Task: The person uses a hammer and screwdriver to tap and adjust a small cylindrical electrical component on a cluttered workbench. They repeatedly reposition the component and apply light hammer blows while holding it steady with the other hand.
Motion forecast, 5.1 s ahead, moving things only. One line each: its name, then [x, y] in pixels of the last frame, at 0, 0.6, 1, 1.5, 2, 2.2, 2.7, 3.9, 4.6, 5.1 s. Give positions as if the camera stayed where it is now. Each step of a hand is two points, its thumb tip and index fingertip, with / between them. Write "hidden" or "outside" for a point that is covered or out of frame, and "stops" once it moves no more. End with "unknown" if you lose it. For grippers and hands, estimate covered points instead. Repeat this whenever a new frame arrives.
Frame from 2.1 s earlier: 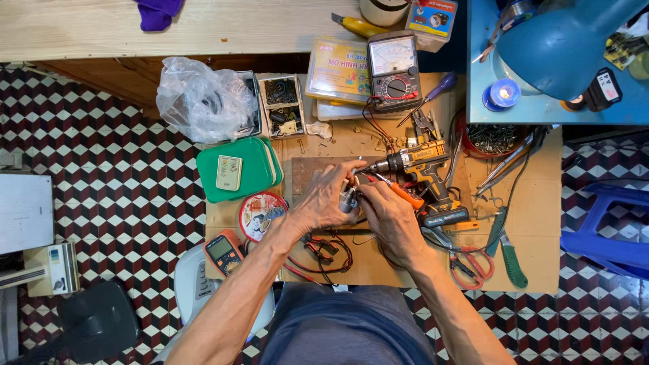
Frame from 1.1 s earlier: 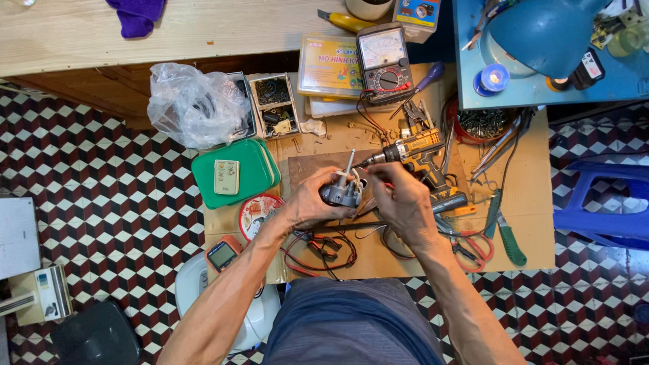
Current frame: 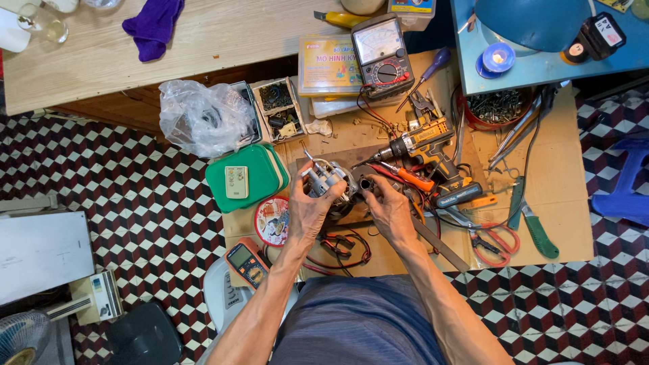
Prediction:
small electric motor with metal shaft: [327, 184] [328, 180] [331, 178] [330, 180] [336, 179] [338, 180] [342, 184] [323, 180] [328, 182] [331, 183]
left hand: [342, 186]/[314, 163] [338, 180]/[312, 164] [341, 177]/[312, 162] [342, 180]/[313, 164] [355, 183]/[313, 158] [363, 200]/[317, 152] [362, 220]/[318, 155] [347, 195]/[327, 169] [351, 199]/[329, 168] [355, 199]/[343, 178]

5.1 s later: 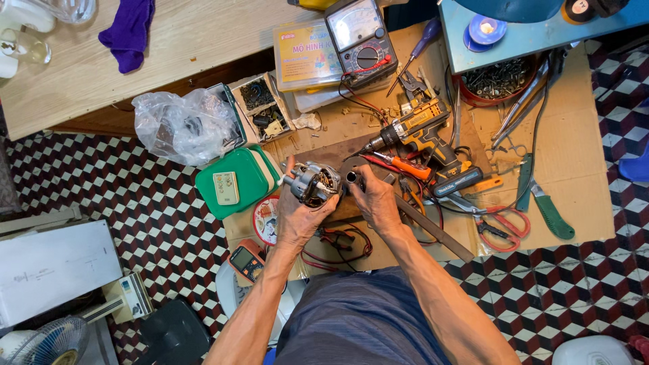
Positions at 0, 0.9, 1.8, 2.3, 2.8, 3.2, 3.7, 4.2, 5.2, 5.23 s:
small electric motor with metal shaft: [312, 184] [321, 182] [319, 182] [323, 176] [317, 177] [316, 178] [323, 177] [326, 179] [321, 178] [320, 178]
left hand: [339, 198]/[326, 176] [344, 196]/[333, 176] [341, 199]/[302, 151] [354, 204]/[293, 148] [322, 181]/[293, 148] [326, 181]/[320, 159] [349, 182]/[336, 165] [343, 189]/[334, 163] [340, 187]/[339, 170] [339, 186]/[339, 170]
right hand: [351, 183]/[354, 173] [356, 186]/[354, 168] [361, 185]/[365, 173] [355, 170]/[357, 160] [346, 179]/[345, 169] [346, 180]/[341, 168] [358, 180]/[344, 164] [350, 177]/[345, 165] [359, 181]/[343, 165] [359, 181]/[344, 165]

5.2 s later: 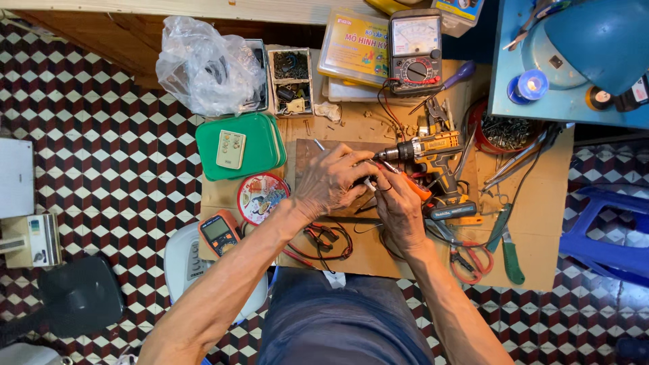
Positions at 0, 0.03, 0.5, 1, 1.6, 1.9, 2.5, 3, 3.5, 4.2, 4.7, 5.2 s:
hammer with dark wooden handle: [421, 248] [421, 248] [421, 248] [421, 248] [416, 236] [424, 250] [379, 240] [380, 231] [381, 229] [379, 233] [386, 239] [384, 235]
left hand: [365, 187]/[374, 171] [365, 187]/[374, 171] [365, 183]/[372, 169] [367, 182]/[369, 174] [363, 182]/[370, 171] [366, 183]/[372, 171] [369, 187]/[375, 172] [364, 183]/[375, 165] [366, 185]/[375, 167] [370, 185]/[376, 169] [380, 190]/[383, 176] [373, 187]/[381, 169]
right hand: [378, 188]/[375, 168] [378, 188]/[375, 168] [398, 195]/[402, 173] [373, 199]/[372, 189] [404, 242]/[417, 226] [410, 257]/[408, 261] [366, 254]/[395, 222] [367, 252]/[395, 220] [368, 252]/[397, 219] [368, 253]/[393, 220] [374, 259]/[405, 227] [373, 257]/[399, 225]

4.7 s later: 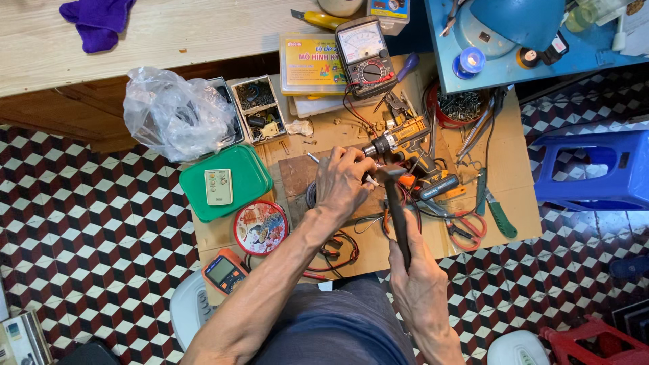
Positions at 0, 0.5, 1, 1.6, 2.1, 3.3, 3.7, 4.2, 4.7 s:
hammer with dark wooden handle: [399, 223] [396, 220] [409, 222] [460, 230] [420, 206] [388, 170] stops
left hand: [373, 186]/[373, 173] [367, 186]/[369, 168] [368, 184]/[370, 170] [370, 184]/[370, 170] [369, 183]/[368, 171] [358, 194]/[361, 166] [360, 186]/[359, 165] [364, 183]/[362, 164] [364, 181]/[364, 164]
right hand: [392, 245]/[411, 208] [391, 243]/[405, 207] [400, 244]/[421, 209] [430, 243]/[468, 209] [406, 223]/[413, 208] [367, 169]/[370, 173] [365, 168]/[368, 173] [369, 166]/[369, 173] [372, 166]/[370, 169]

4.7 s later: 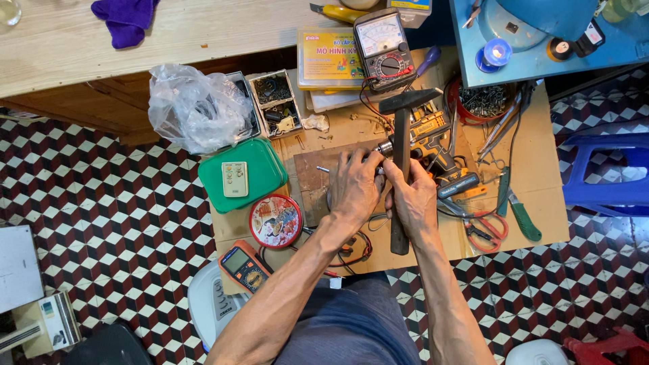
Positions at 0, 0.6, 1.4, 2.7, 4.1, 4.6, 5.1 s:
small electric motor with metal shaft: [358, 177] [358, 176] [357, 178] [360, 184] [372, 176] [368, 177] [365, 175]
hammer with dark wooden handle: [402, 164] [401, 166] [420, 209] [396, 216] [397, 185] [429, 191] [418, 177]
left hand: [381, 177]/[381, 160] [382, 178]/[382, 160] [385, 183]/[383, 166] [379, 182]/[376, 172] [379, 192]/[384, 176] [373, 186]/[374, 173] [369, 186]/[370, 172]
right hand: [388, 163]/[387, 165] [389, 164]/[385, 167] [407, 221]/[423, 199] [372, 202]/[368, 210] [368, 179]/[364, 186] [413, 213]/[420, 193] [370, 194]/[364, 175]

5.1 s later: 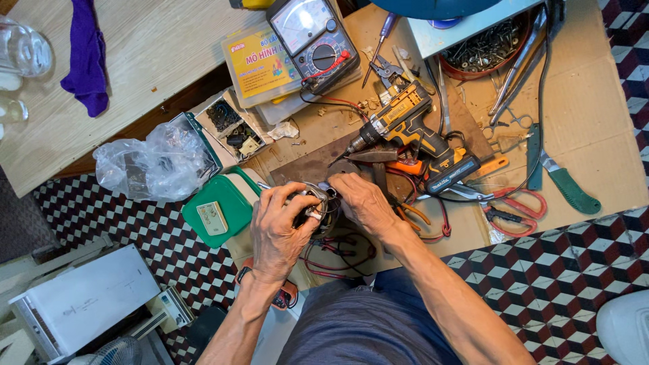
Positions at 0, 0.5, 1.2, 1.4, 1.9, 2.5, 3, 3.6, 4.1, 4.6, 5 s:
small electric motor with metal shaft: [308, 206] [306, 203] [295, 205] [299, 206] [304, 205] [298, 207] [286, 204] [284, 205] [284, 200] [290, 201] [299, 208]
short hollow metal tube: [333, 194] [332, 191] [333, 194] [334, 192] [331, 188] [328, 191] [316, 184] [313, 187] [316, 185] [322, 190] [335, 194]
left hand: [317, 215]/[313, 201] [315, 212]/[311, 199] [292, 207]/[289, 190] [298, 209]/[294, 194] [312, 212]/[307, 198] [298, 204]/[291, 192] [278, 194]/[273, 185] [278, 194]/[274, 185] [283, 197]/[279, 184] [297, 208]/[294, 192] [319, 214]/[315, 202]
right hand: [347, 200]/[330, 184] [345, 202]/[331, 182] [347, 207]/[331, 183] [344, 203]/[332, 182] [340, 193]/[339, 183] [335, 198]/[333, 181] [334, 192]/[331, 182] [331, 191]/[328, 184] [329, 185]/[329, 180] [337, 196]/[333, 185] [347, 201]/[338, 187]

